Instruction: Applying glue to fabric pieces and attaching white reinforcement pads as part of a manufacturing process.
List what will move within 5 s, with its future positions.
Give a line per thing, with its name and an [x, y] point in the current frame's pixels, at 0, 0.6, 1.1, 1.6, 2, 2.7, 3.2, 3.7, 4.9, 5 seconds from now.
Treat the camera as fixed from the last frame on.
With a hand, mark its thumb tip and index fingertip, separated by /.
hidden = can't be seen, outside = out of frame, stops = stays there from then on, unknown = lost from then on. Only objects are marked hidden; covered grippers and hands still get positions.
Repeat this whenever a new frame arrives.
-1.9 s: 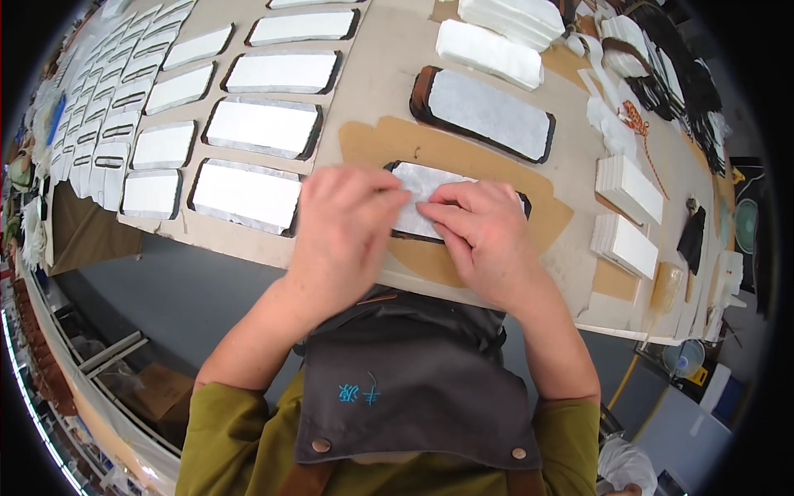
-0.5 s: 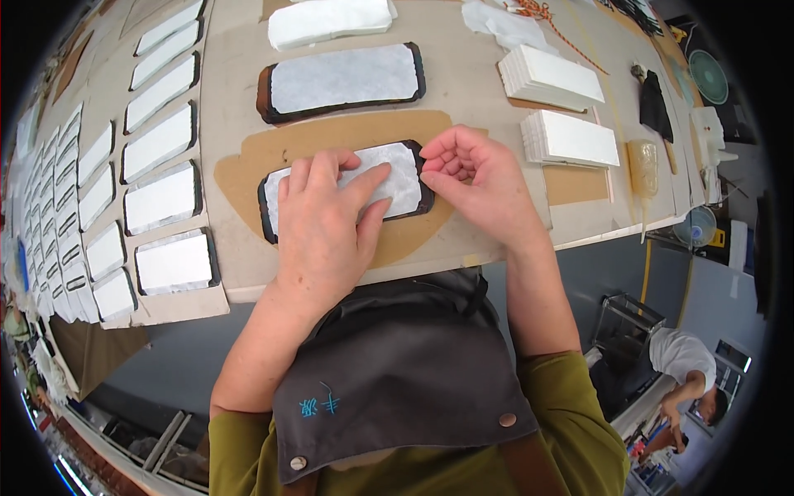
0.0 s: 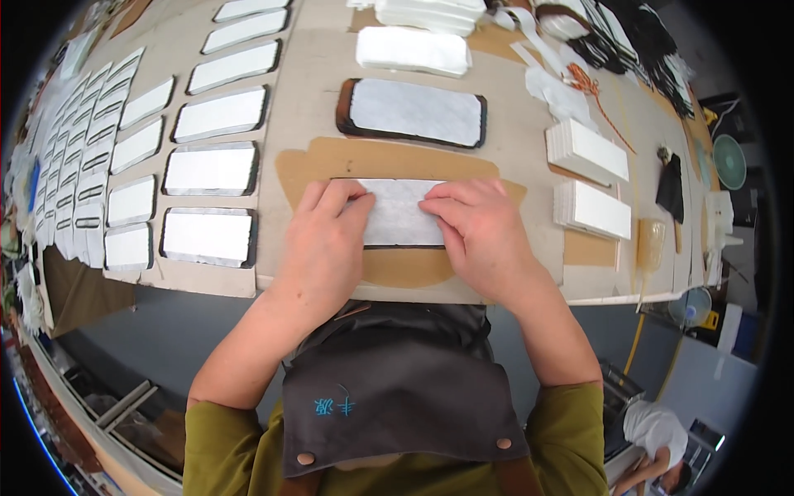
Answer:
white rectangular reinforcement pad: [602, 210] [602, 210] [602, 210] [602, 210] [603, 207] [602, 205] [625, 199] [511, 194] [367, 213] [370, 212]
left hand: [357, 224]/[369, 204] [331, 229]/[335, 217] [368, 201]/[386, 162] [569, 221]/[578, 170] [571, 220]/[576, 171] [585, 207]/[578, 163] [583, 230]/[599, 153] [363, 226]/[340, 164] [315, 242]/[325, 183] [315, 238]/[331, 182]
right hand: [445, 224]/[433, 209] [395, 229]/[381, 200] [550, 228]/[557, 213] [585, 249]/[598, 238] [579, 242]/[593, 228] [581, 243]/[601, 224] [581, 248]/[602, 223] [501, 227]/[503, 165] [407, 238]/[400, 200] [409, 238]/[403, 199]

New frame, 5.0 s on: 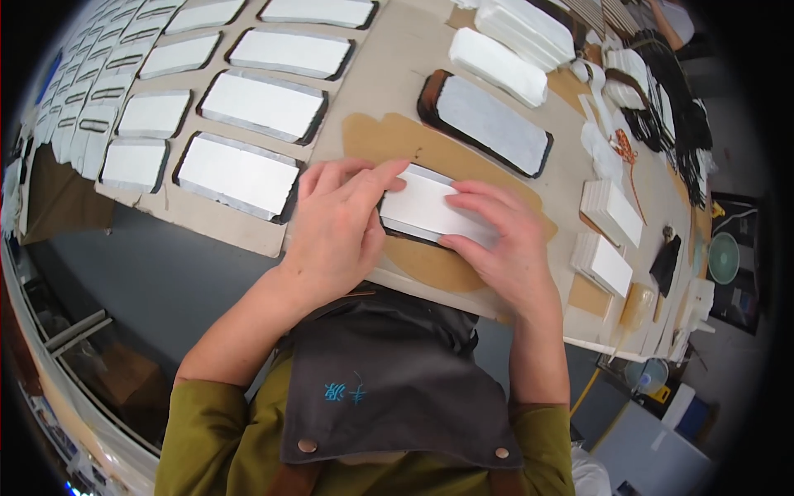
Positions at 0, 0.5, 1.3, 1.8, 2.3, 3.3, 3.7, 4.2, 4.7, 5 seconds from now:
white rectangular reinforcement pad: [624, 212] [624, 212] [624, 212] [624, 212] [624, 212] [624, 212] [624, 212] [610, 208] [615, 202] [620, 193]
left hand: [359, 213]/[401, 162] [348, 210]/[393, 168] [395, 215]/[441, 209] [448, 229]/[483, 216] [447, 229]/[491, 200] [443, 232]/[460, 216] [582, 192]/[609, 177] [595, 208]/[602, 175] [607, 199]/[607, 172] [611, 202]/[609, 171]
right hand: [451, 240]/[459, 202] [519, 228]/[524, 215] [495, 219]/[498, 208] [494, 220]/[495, 207] [499, 219]/[499, 205] [479, 221]/[489, 210] [566, 277]/[572, 266] [608, 286]/[611, 281] [602, 238]/[610, 226] [606, 235]/[618, 221]

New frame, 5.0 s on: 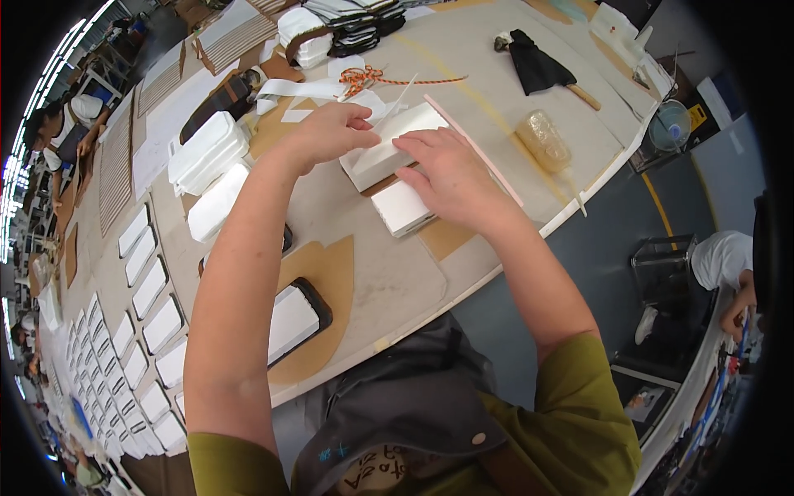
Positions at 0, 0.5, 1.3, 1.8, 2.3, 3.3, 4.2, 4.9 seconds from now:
white rectangular reinforcement pad: [385, 119] [336, 119] [232, 247] [231, 256] [227, 259] [244, 249] stops
left hand: [379, 143]/[367, 116] [350, 168]/[308, 127] [217, 286]/[201, 262] [218, 290]/[203, 264] [218, 291]/[216, 273] [209, 289]/[224, 268] [269, 235]/[269, 219] [278, 227]/[272, 221]
right hand: [405, 170]/[401, 144] [396, 176]/[392, 141] [256, 257]/[239, 234] [254, 262]/[236, 239] [255, 265]/[236, 243] [295, 213]/[295, 204] stops

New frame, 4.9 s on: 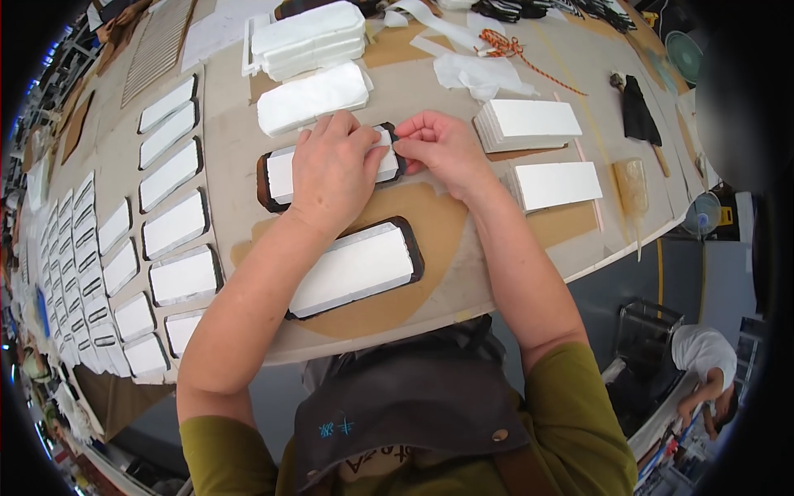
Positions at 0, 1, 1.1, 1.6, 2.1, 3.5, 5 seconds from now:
dark fabric piece with grey lining: [331, 166] [331, 166] [331, 166] [331, 166] [312, 170] [106, 203] [106, 203]
white rectangular reinforcement pad: [331, 165] [328, 167] [328, 167] [328, 167] [299, 173] [106, 202] [106, 202]
left hand: [379, 152]/[373, 143] [345, 182]/[353, 156] [348, 185]/[349, 154] [366, 185]/[354, 152] [377, 151]/[354, 140] [228, 172]/[232, 135] [414, 312]/[394, 255]
right hand: [395, 148]/[396, 135] [390, 156]/[397, 139] [383, 153]/[394, 139] [399, 140]/[412, 136] [406, 93]/[384, 119] [431, 133]/[423, 133] [415, 245]/[423, 248]

